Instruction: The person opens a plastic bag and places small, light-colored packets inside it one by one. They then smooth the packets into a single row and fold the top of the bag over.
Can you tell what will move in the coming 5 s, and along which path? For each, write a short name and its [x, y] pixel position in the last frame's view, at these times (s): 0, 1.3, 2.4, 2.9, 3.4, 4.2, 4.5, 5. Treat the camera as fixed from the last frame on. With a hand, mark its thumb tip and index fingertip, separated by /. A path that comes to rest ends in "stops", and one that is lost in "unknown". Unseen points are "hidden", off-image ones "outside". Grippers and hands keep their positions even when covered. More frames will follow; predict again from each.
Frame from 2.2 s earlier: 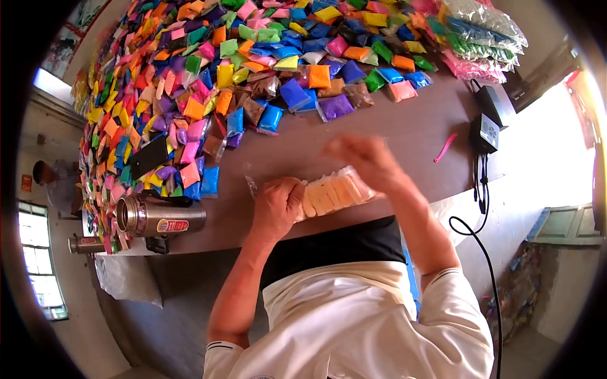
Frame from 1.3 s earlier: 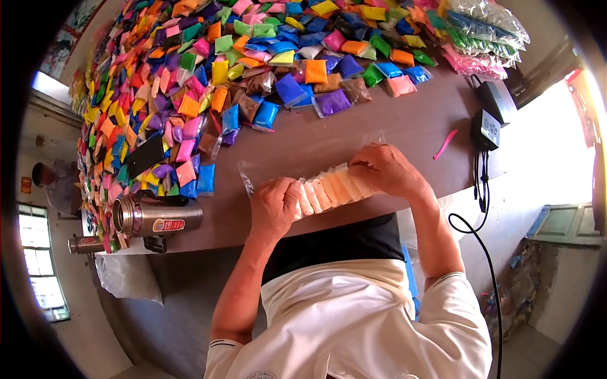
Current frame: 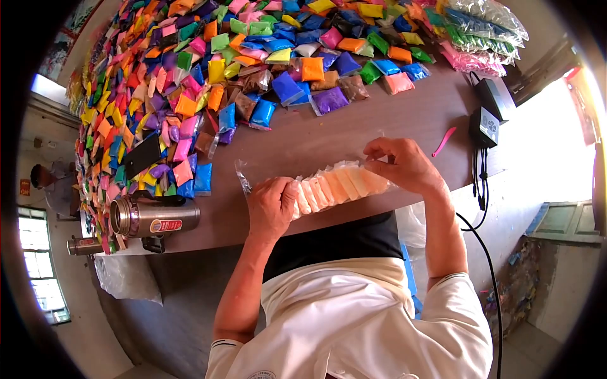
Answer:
clear plastic bag of peach packets: [324, 188] [322, 189] [315, 190] stops
left hand: [295, 182]/[292, 184] [296, 182]/[291, 186] [294, 183]/[291, 188] [297, 185]/[290, 187] [296, 187]/[291, 187] [295, 191]/[289, 194] [285, 196]/[281, 192] [257, 199]/[256, 191]
right hand: [372, 164]/[369, 151] [332, 174]/[331, 163] [325, 156]/[323, 144] [303, 144]/[304, 146] [300, 178]/[300, 174] [308, 192]/[301, 181] [309, 190]/[300, 176] [314, 192]/[304, 183]

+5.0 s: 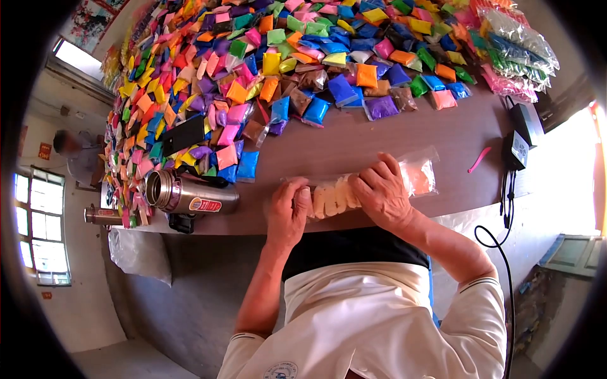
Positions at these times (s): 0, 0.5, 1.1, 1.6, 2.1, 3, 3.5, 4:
left hand: [308, 190]/[306, 183] [291, 173]/[302, 182] [296, 193]/[299, 195] [272, 184]/[282, 188] [286, 176]/[289, 194] [296, 198]/[289, 204] [293, 196]/[288, 202] [271, 206]/[269, 208]
right hand: [362, 191]/[355, 181] [357, 194]/[353, 183] [358, 192]/[354, 182] [358, 192]/[353, 182] [357, 190]/[354, 181] [360, 190]/[356, 181] [370, 203]/[367, 190] [371, 205]/[367, 193]

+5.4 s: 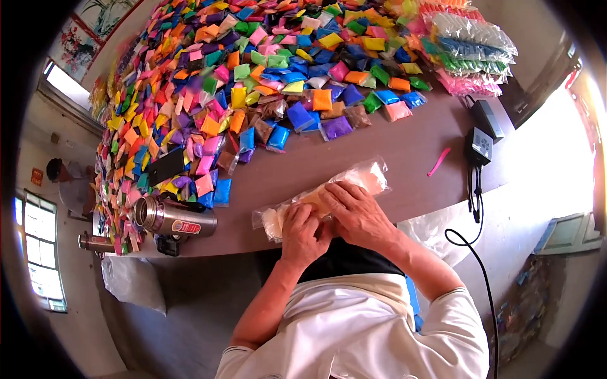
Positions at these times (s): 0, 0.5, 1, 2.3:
left hand: [327, 223]/[319, 220] [324, 227]/[318, 225] [321, 233]/[314, 231] [251, 230]/[251, 238]
right hand: [335, 222]/[324, 194] [331, 218]/[324, 197] [327, 225]/[317, 205] [333, 200]/[328, 193]

